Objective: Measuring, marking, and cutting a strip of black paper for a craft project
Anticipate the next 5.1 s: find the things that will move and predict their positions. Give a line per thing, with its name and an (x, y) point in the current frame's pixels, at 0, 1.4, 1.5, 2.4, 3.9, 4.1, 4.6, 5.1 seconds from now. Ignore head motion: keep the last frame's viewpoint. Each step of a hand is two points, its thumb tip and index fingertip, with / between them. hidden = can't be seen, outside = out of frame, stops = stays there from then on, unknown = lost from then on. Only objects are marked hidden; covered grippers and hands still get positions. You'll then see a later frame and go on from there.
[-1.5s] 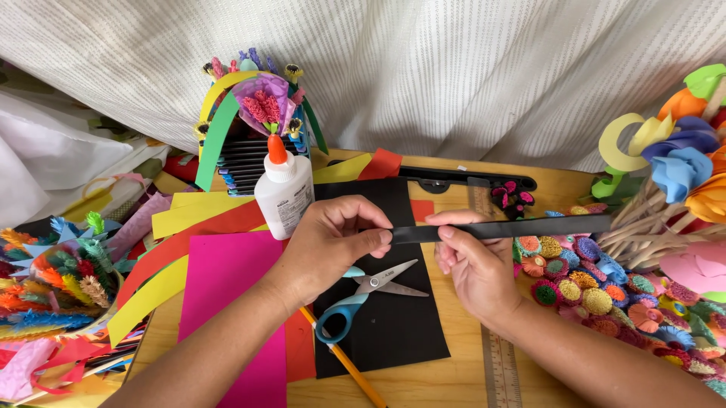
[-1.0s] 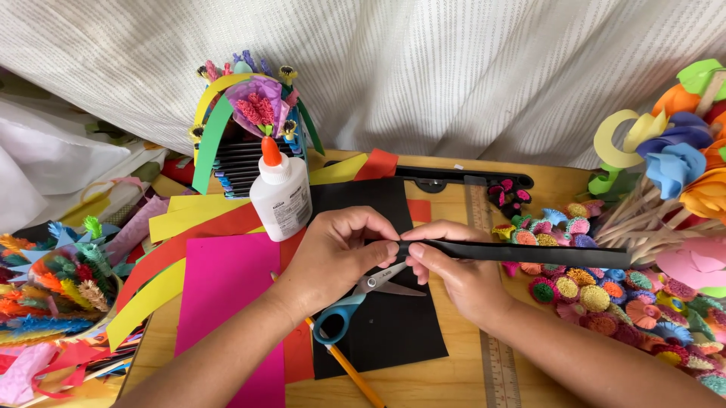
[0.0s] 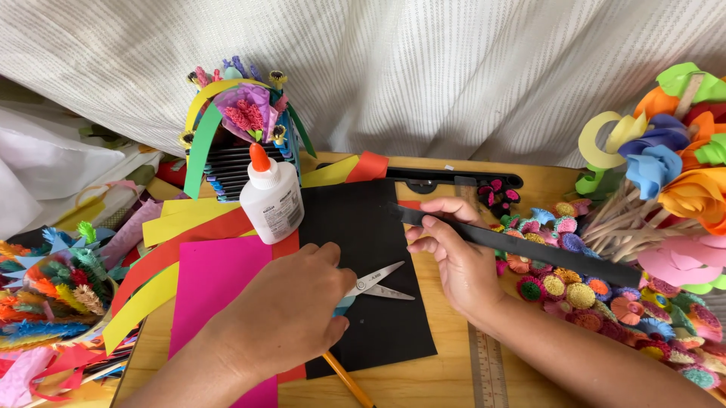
black paper strip: (516, 245) (608, 247) (609, 248) (604, 257) (571, 252) stops
blue-handled scissors: (356, 290) (374, 251) (375, 241) (391, 233) (408, 255) stops
left hand: (347, 323)/(337, 304) (359, 290)/(349, 264) (358, 277)/(361, 248) (395, 284)/(399, 254) (398, 302)/(424, 254) (396, 300)/(422, 256) (396, 301)/(417, 247) (403, 300)/(421, 251)
right hand: (428, 218)/(427, 211) (470, 190)/(472, 180) (471, 190)/(473, 179) (476, 192)/(484, 179) (447, 224)/(458, 212) stops

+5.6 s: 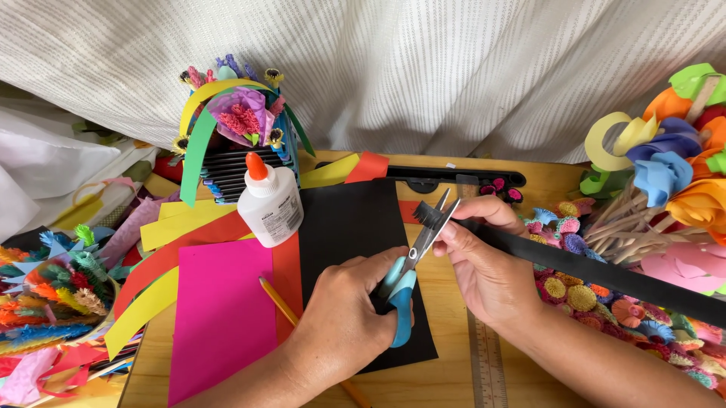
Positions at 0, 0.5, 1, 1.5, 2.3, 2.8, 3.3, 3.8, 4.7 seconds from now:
left hand: (399, 307)/(424, 267) (393, 304)/(417, 285) (400, 306)/(420, 276) (400, 310)/(419, 284) (404, 312)/(420, 275) (396, 303)/(408, 296) (399, 316)/(397, 311) (402, 314)/(403, 302) (395, 303)/(397, 304)

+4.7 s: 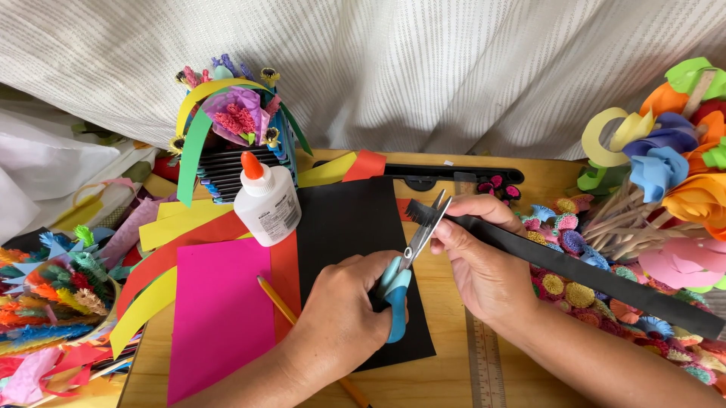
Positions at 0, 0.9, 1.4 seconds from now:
black paper strip: (567, 266) (556, 259) (554, 257)
left hand: (392, 300)/(394, 301) (398, 314)/(394, 307) (399, 311)/(394, 304)

